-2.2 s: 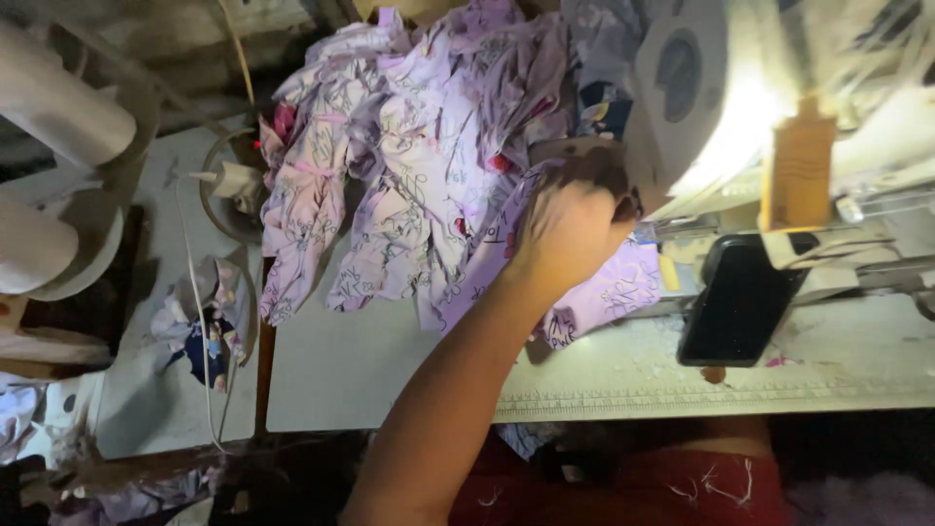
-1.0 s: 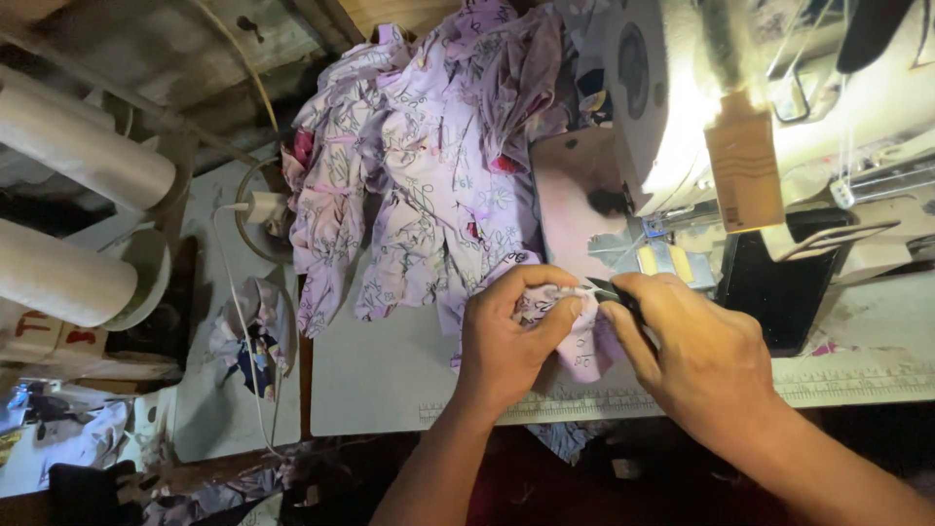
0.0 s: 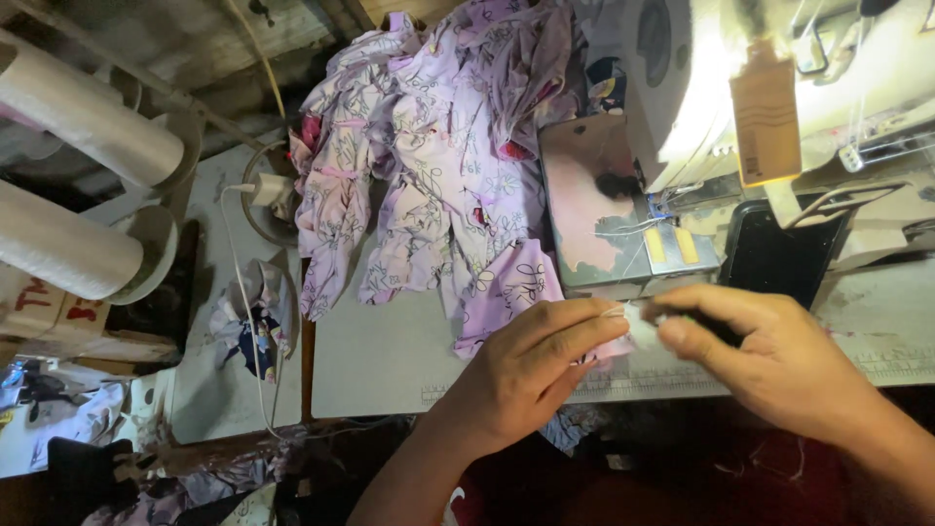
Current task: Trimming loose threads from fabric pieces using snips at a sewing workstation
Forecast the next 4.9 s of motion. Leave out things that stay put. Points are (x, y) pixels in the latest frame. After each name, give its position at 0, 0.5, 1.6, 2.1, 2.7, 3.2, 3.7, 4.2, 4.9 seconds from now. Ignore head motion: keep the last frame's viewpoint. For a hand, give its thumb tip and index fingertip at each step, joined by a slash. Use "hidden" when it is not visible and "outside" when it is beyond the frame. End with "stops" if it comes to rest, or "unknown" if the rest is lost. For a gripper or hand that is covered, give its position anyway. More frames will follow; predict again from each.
small lilac floral-print garment: (529, 295) (518, 299) (586, 331) (588, 335) (571, 329) (544, 317) (535, 316) (534, 319) (547, 318)
green-handled thread snips: (704, 324) (671, 354) (657, 344) (665, 361) (675, 371) (707, 344) (697, 356) (717, 335) (651, 347)
left hand: (596, 356)/(621, 322) (607, 364)/(632, 336) (565, 329)/(558, 282) (576, 339)/(565, 290) (585, 354)/(573, 298) (607, 370)/(622, 298) (615, 359)/(638, 310) (648, 376)/(644, 345) (571, 319)/(572, 315)
right hand: (661, 338)/(646, 310) (624, 371)/(643, 372) (648, 359)/(648, 333) (642, 371)/(644, 337) (639, 365)/(643, 347) (656, 341)/(658, 353) (644, 365)/(643, 350) (650, 346)/(668, 364) (620, 361)/(631, 316)

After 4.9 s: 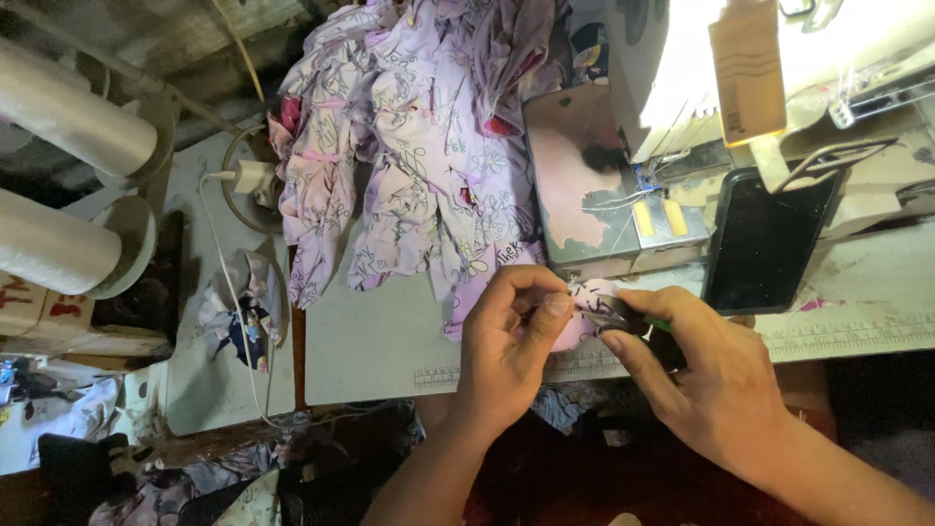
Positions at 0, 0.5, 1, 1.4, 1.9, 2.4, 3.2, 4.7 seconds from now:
small lilac floral-print garment: (538, 300) (544, 297) (523, 294) (526, 297) (534, 302) (544, 299) (554, 306) (564, 322)
green-handled thread snips: (646, 326) (694, 324) (691, 332) (707, 329) (698, 370) (724, 370) (701, 349) (736, 336)
left hand: (563, 300)/(564, 295) (571, 314)/(562, 313) (569, 323)/(579, 328) (618, 366)/(607, 355) (615, 351)/(617, 344) (575, 343)/(586, 331) (593, 320)/(581, 311) (584, 369)/(582, 388)
right hand: (614, 341)/(625, 295) (634, 329)/(637, 324) (649, 344)/(680, 291) (650, 338)/(654, 302) (640, 363)/(638, 362) (659, 359)/(657, 350) (665, 371)/(685, 312) (681, 334)/(681, 347)

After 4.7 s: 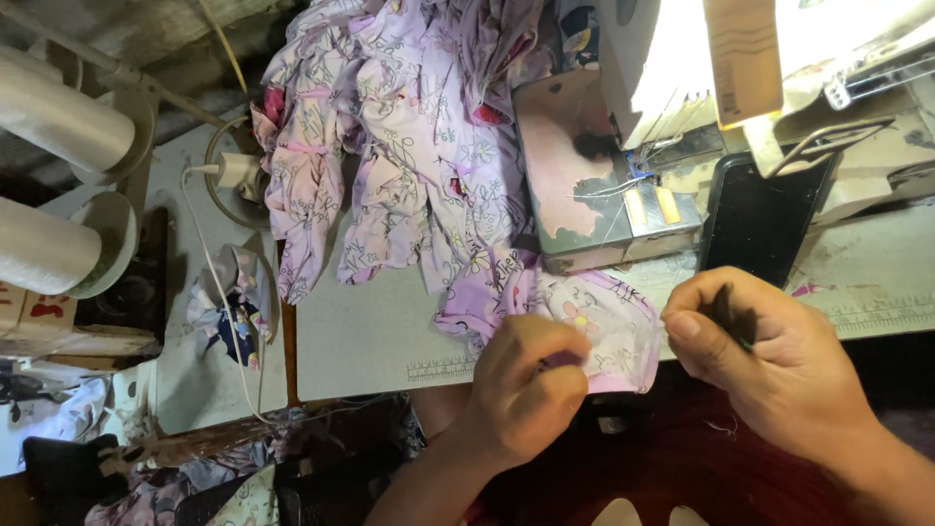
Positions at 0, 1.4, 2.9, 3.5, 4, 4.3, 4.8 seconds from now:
small lilac floral-print garment: (558, 310) (550, 323) (550, 323) (535, 457) (512, 520) (504, 471) (534, 416)
green-handled thread snips: (730, 320) (676, 378) (886, 235) (919, 246) stops
left hand: (579, 356)/(577, 375) (603, 387)/(632, 375) (411, 348)/(400, 382) (560, 475)/(577, 438) (450, 516)/outside outside/(422, 517) (486, 461)/(463, 424)
right hand: (676, 319)/(675, 333) (622, 390)/(644, 391) (865, 254)/(883, 213) (712, 504)/(676, 393) outside/(556, 423) (564, 469)/(538, 438) (594, 452)/(570, 408)

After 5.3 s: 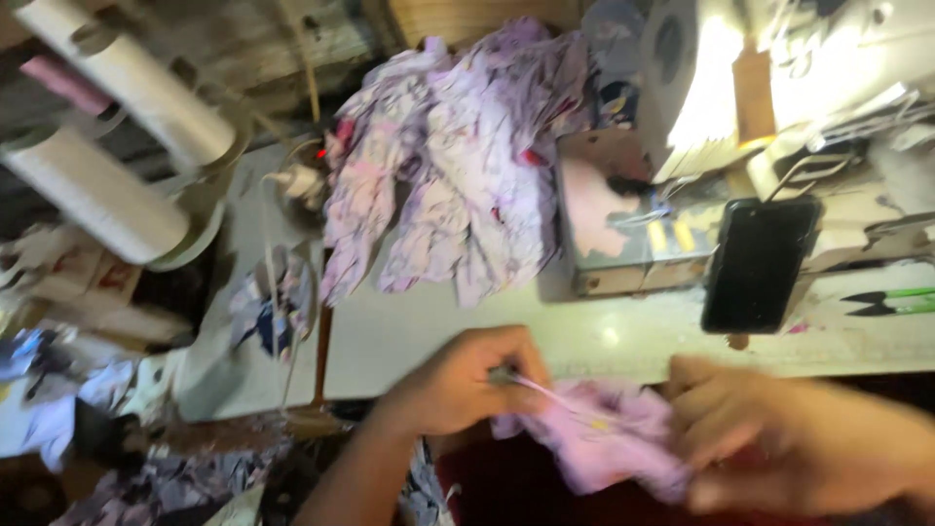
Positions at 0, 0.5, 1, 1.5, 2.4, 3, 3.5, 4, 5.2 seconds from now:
small lilac floral-print garment: (596, 431) (586, 286) (590, 283) (590, 280) (589, 279) (614, 286) (599, 287) (601, 269) (589, 291)
left hand: (546, 405)/(538, 390) (649, 197)/(624, 199) (624, 187)/(614, 182) (626, 183)/(639, 158) (638, 168)/(632, 128) (566, 284)/(560, 244) (503, 305)/(535, 240) (535, 298)/(563, 261) (527, 341)/(514, 275)
right hand: (680, 502)/(718, 496) (658, 332)/(658, 341) (680, 316)/(678, 326) (680, 317)/(671, 311) (674, 302)/(666, 293) (700, 276)/(705, 314) (684, 343)/(680, 327) (682, 288)/(718, 285) (686, 325)/(707, 317)

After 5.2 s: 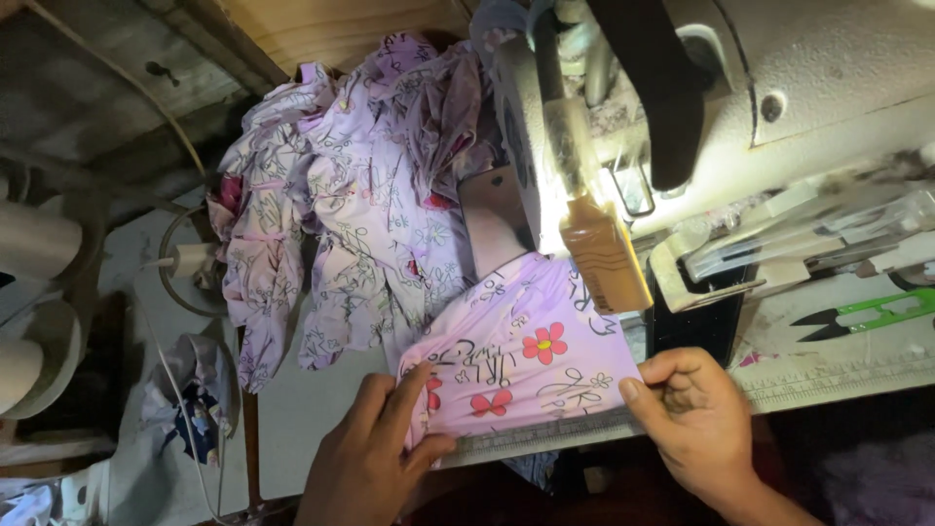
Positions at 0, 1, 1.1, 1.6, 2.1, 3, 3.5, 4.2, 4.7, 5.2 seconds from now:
small lilac floral-print garment: (523, 351) (543, 336) (540, 335) (537, 319) (519, 320) (539, 316) (514, 302) (509, 286) (495, 307) (477, 266)
left hand: (452, 442)/(426, 367) (547, 249)/(525, 262) (542, 239)/(533, 231) (524, 394)/(460, 297) (462, 409)/(437, 319) (497, 328)/(477, 321) (563, 324)/(579, 304) (546, 285)/(554, 270) (548, 241)/(537, 235) (488, 207)/(486, 209)
right hand: (627, 387)/(648, 377) (615, 374)/(632, 361) (613, 371)/(632, 358) (619, 361)/(632, 338) (622, 359)/(641, 348) (615, 364)/(635, 355) (617, 336)/(602, 318) (653, 360)/(614, 303) unknown

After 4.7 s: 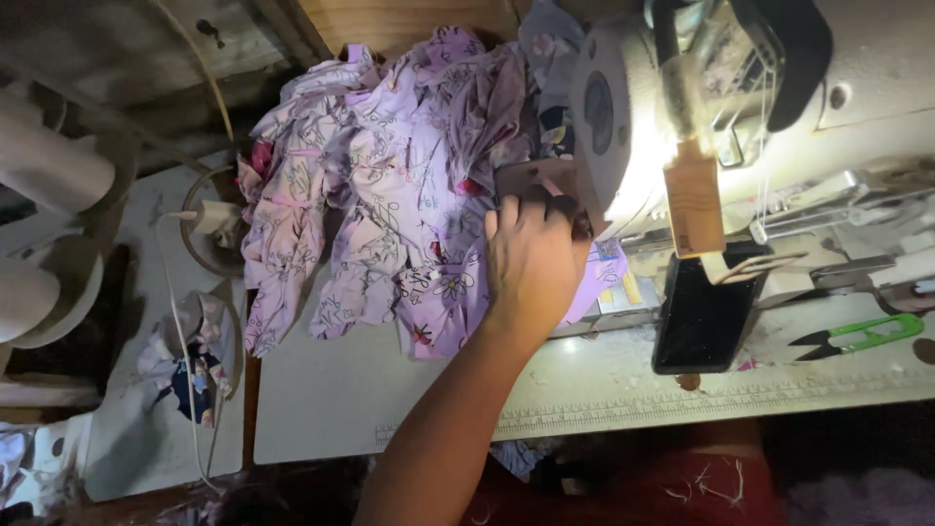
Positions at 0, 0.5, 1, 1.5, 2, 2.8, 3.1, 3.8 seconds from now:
small lilac floral-print garment: (519, 285) (498, 250) (464, 317) (475, 300) (459, 309) (466, 330) (458, 327) (476, 332)
green-handled thread snips: (853, 336) (853, 336) (849, 327) (559, 286) (594, 310) (591, 358) (579, 385) (571, 368)
left hand: (576, 227)/(566, 221) (517, 194)/(513, 197) (499, 316)/(476, 325) (500, 297)/(493, 318) (488, 325)/(497, 331) (505, 385)/(508, 365) (528, 373)/(535, 352) (519, 353)/(527, 351)

